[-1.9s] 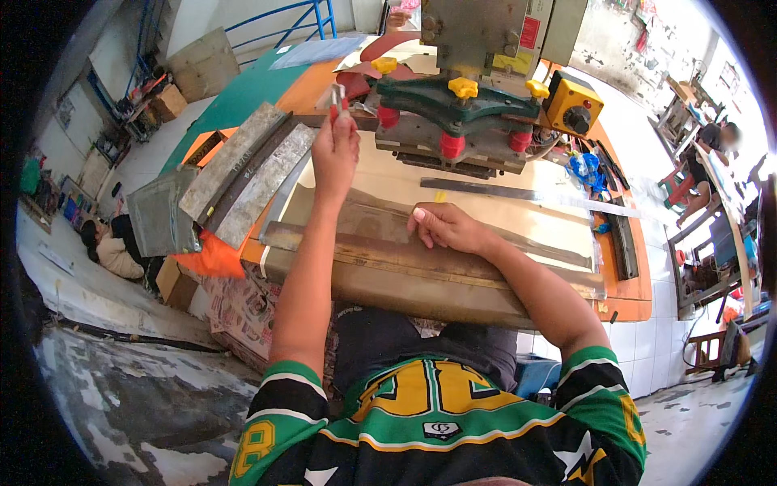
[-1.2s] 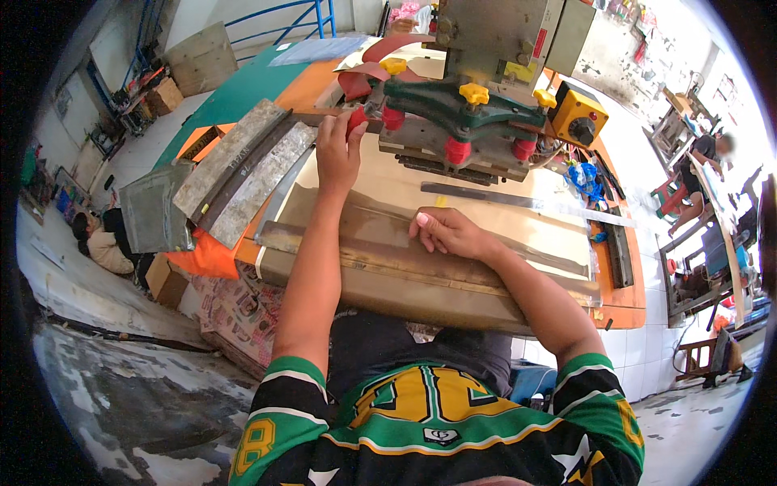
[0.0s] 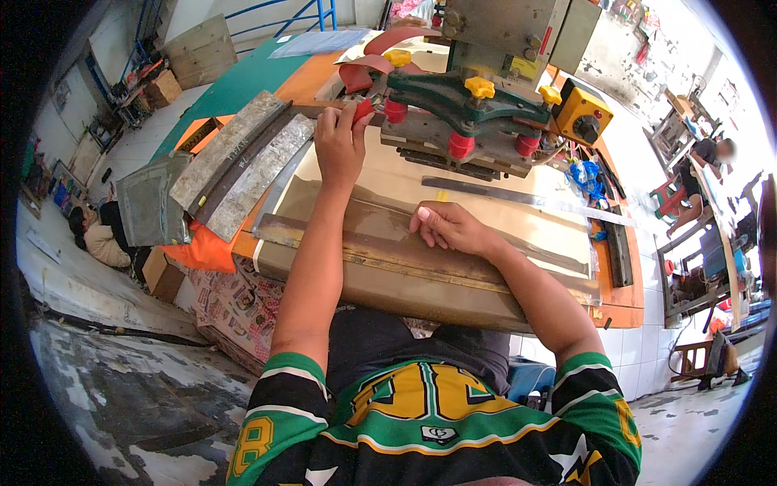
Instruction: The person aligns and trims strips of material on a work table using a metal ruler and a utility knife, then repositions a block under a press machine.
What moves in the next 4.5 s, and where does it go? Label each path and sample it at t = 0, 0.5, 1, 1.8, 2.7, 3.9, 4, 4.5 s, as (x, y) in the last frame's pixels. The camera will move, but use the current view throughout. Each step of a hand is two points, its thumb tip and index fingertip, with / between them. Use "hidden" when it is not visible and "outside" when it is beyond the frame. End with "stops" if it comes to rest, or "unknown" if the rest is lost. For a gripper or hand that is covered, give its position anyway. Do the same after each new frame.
red utility knife: (362, 112) (336, 112) (345, 118) (314, 119) (327, 114) (325, 114) stops
left hand: (368, 117)/(355, 103) (352, 110)/(338, 103) (351, 110)/(348, 118) (320, 113)/(327, 114) (335, 112)/(342, 123) (332, 113)/(339, 120) stops

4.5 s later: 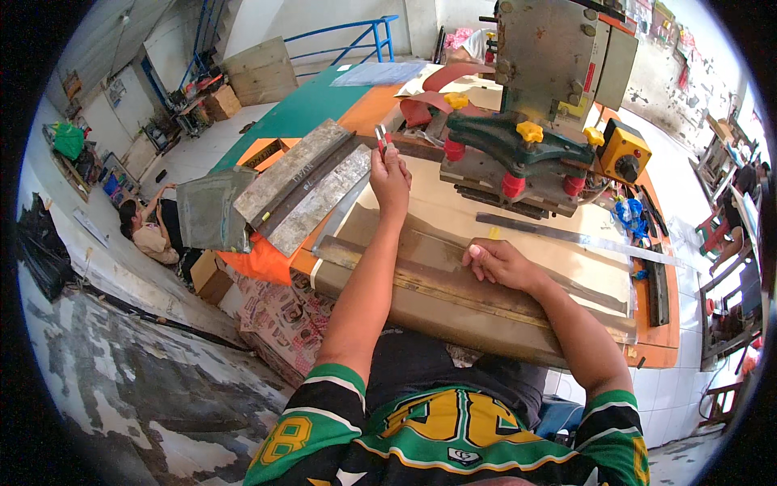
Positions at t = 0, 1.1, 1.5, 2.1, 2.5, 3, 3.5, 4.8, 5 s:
red utility knife: (382, 146) outside (308, 480) (350, 123) (397, 160) (405, 163) (418, 165) (428, 180) (427, 179)
left hand: (390, 146)/(397, 153) outside outside (331, 125)/(358, 119) (391, 155)/(398, 171) (395, 158)/(402, 171) (408, 163)/(412, 181) (422, 171)/(410, 190) (421, 171)/(408, 190)

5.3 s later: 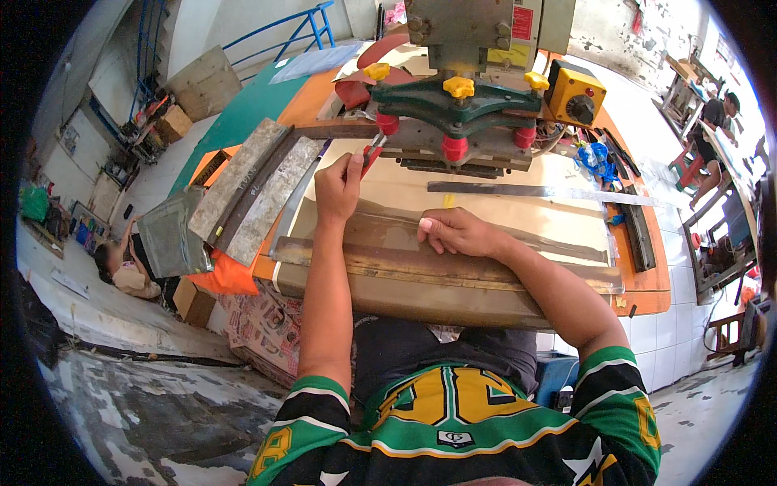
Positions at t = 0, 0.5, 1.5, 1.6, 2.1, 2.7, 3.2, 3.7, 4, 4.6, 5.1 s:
red utility knife: (368, 159) (363, 156) (360, 158) (360, 157) (342, 148) (324, 150) (328, 163) (330, 165) (329, 156) (320, 160) (314, 158)
left hand: (359, 151)/(352, 173) (354, 150)/(348, 170) (352, 151)/(344, 173) (353, 151)/(344, 174) (335, 149)/(335, 164) (308, 148)/(327, 163) (309, 151)/(326, 149) (314, 148)/(335, 150) (313, 147)/(335, 153) (303, 146)/(329, 161) (308, 148)/(322, 175)

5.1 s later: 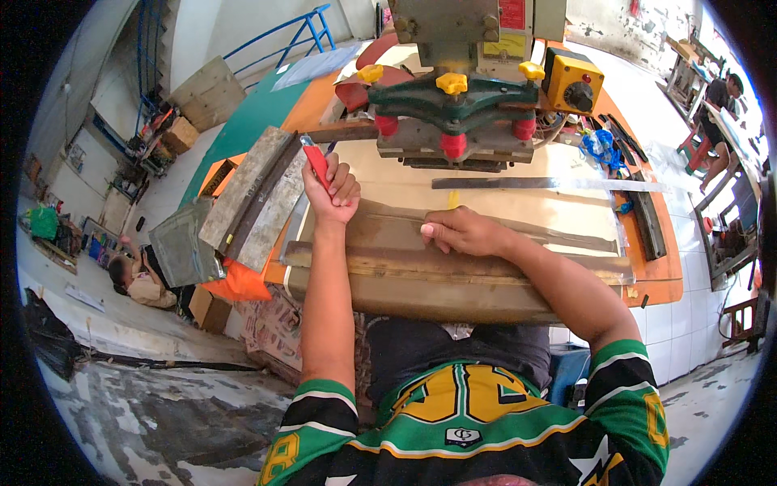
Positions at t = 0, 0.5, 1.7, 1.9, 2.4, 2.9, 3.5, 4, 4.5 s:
red utility knife: (317, 163) (315, 172) (335, 164) (333, 166) (334, 166) (332, 168) (332, 167) (335, 167) (351, 157)
long metal ruler: (550, 183) (550, 183) (548, 182) (546, 181) (544, 186) (544, 186) (547, 193) (536, 193) (525, 201)
left hand: (310, 153)/(326, 179) (305, 161)/(326, 185) (311, 152)/(344, 159) (311, 153)/(344, 161) (310, 154)/(341, 161) (308, 154)/(341, 167) (307, 154)/(342, 167) (304, 156)/(348, 160) (321, 148)/(354, 139)
right hand: (425, 228)/(435, 241) (426, 228)/(435, 242) (448, 218)/(449, 193) (449, 216)/(452, 189) (452, 216)/(452, 193) (467, 208)/(459, 188) (468, 205)/(467, 192) (459, 208)/(454, 199) (448, 218)/(441, 205)

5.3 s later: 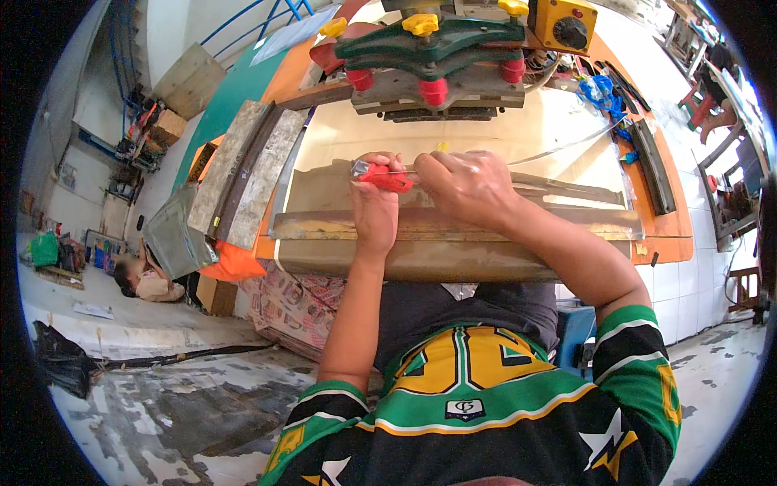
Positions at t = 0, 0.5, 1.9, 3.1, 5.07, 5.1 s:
left hand: (356, 185)/(384, 160) (365, 190)/(378, 162) (379, 178)/(383, 151) (400, 175)/(400, 146) (371, 177)/(384, 143) (367, 177)/(381, 142)

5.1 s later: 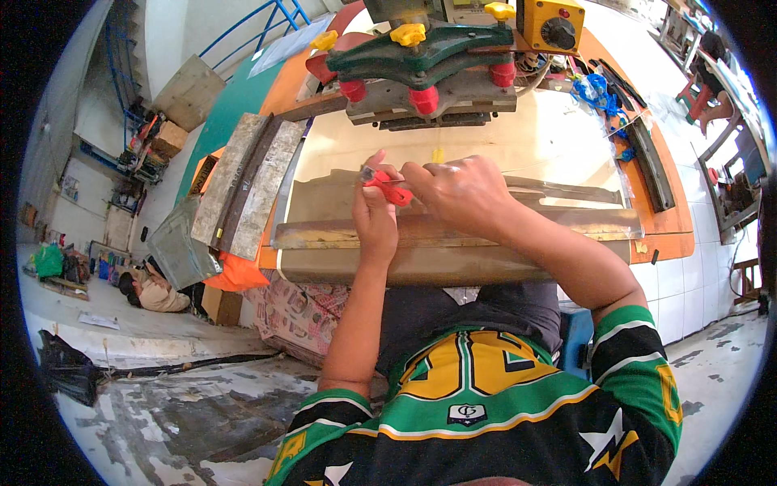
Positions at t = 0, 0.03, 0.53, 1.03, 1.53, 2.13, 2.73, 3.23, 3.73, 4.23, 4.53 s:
long metal ruler: (510, 171) (510, 171) (513, 174) (514, 176) (518, 173) (518, 177) (521, 185) (525, 182) (536, 171) stops
left hand: (366, 187)/(379, 153) (362, 187)/(376, 152) (356, 179)/(373, 147) (370, 186)/(379, 148) (386, 182)/(393, 153) (388, 180)/(391, 151) (388, 180)/(392, 151) (388, 181)/(396, 152) (393, 184)/(398, 156) stops

